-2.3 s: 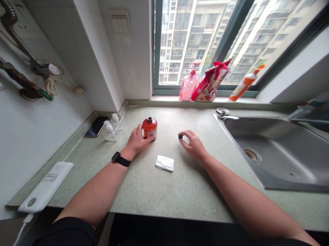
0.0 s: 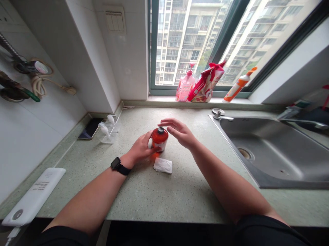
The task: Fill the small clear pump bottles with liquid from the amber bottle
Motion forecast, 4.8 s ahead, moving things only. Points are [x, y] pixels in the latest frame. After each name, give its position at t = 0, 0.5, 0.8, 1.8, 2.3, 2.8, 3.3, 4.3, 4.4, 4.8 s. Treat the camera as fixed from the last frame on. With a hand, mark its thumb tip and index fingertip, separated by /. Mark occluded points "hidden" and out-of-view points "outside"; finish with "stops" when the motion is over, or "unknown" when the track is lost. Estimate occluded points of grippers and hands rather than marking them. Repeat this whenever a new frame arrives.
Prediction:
amber bottle: [159, 140] [159, 140] [159, 140] [133, 122] [127, 122] stops
small black bottle cap: [161, 130] [161, 130] [160, 130] [134, 114] [128, 114] [122, 113] stops
left hand: [162, 148]/[159, 132] [161, 149]/[159, 132] [162, 149]/[160, 132] [138, 129]/[128, 119] [132, 128]/[121, 118] [133, 126]/[131, 119] [158, 144]/[146, 150] stops
right hand: [168, 127]/[163, 122] [165, 129]/[161, 123] [160, 131]/[157, 129] [167, 129]/[166, 126] [166, 132]/[164, 128] [166, 132]/[164, 129] [169, 129]/[171, 140] [165, 145]/[164, 148] stops

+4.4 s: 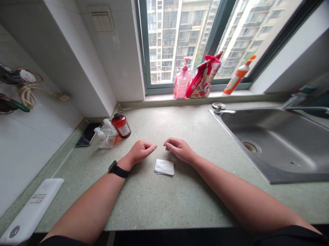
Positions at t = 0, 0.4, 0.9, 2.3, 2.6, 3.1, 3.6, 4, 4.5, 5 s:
amber bottle: [121, 126] [121, 126] [120, 125] [159, 140] [161, 140] stops
small black bottle cap: [117, 116] [117, 116] [117, 116] [160, 130] [162, 130] [163, 129] [163, 130] [162, 130] [162, 129] [197, 116]
left hand: [157, 146]/[144, 150] [157, 146]/[144, 151] [126, 127]/[113, 117] [165, 146]/[156, 129] stops
right hand: [165, 145]/[164, 149] [165, 147]/[164, 149] [165, 148]/[164, 149] [159, 134]/[162, 129] [159, 132]/[162, 130] [165, 132]/[163, 128] [162, 132]/[163, 125] [159, 135]/[158, 128] [159, 134]/[157, 129] [192, 120]/[190, 109]

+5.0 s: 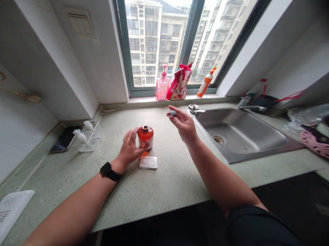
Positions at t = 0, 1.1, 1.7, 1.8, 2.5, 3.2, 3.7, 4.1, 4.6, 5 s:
amber bottle: [145, 138] [160, 125] [162, 122] stops
small black bottle cap: [173, 113] [173, 139] stops
small clear square bottle: [86, 146] [86, 146] [86, 146] [86, 146] [82, 146] [139, 140] stops
white pump head with tube: [80, 135] [80, 135] [80, 135] [80, 135] [82, 135] [146, 132] [148, 135] [147, 135] [147, 135] [145, 133]
left hand: [149, 145]/[141, 128] [162, 130]/[156, 115] [133, 128]/[129, 118] [94, 131]/[80, 123] [96, 145]/[82, 142] [146, 145]/[141, 133] [148, 147]/[143, 134] stops
right hand: [168, 117]/[168, 108] [170, 143]/[171, 140] [169, 135]/[171, 136] [169, 133]/[171, 137] [163, 140]/[163, 143] [141, 136]/[145, 132] [143, 137]/[145, 135] [144, 137]/[146, 131] [144, 139]/[143, 134] [146, 136]/[146, 134]

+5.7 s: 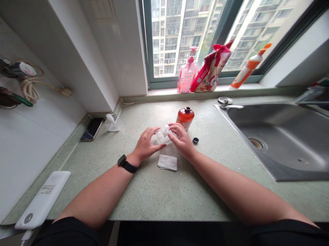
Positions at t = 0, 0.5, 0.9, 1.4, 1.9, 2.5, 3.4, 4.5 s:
white pump head with tube: [166, 131] [166, 129] [168, 132] [171, 129] [184, 134] [216, 141] [217, 145] [216, 143]
right hand: [167, 134]/[167, 132] [168, 133]/[168, 128] [164, 138]/[164, 131] [168, 133]/[170, 129] [185, 137]/[185, 125] [212, 144]/[211, 140] [215, 148]/[213, 143] [214, 145]/[212, 143]

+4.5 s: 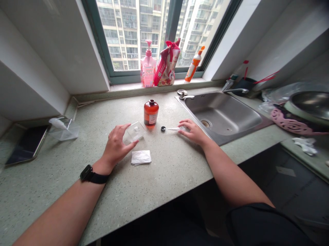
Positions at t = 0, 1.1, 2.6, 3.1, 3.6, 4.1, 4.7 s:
right hand: [178, 131]/[177, 129] [180, 121]/[181, 116] [149, 125]/[151, 110] [149, 123]/[153, 109] [151, 123]/[150, 111] [154, 123]/[150, 110] [155, 121]/[149, 110]

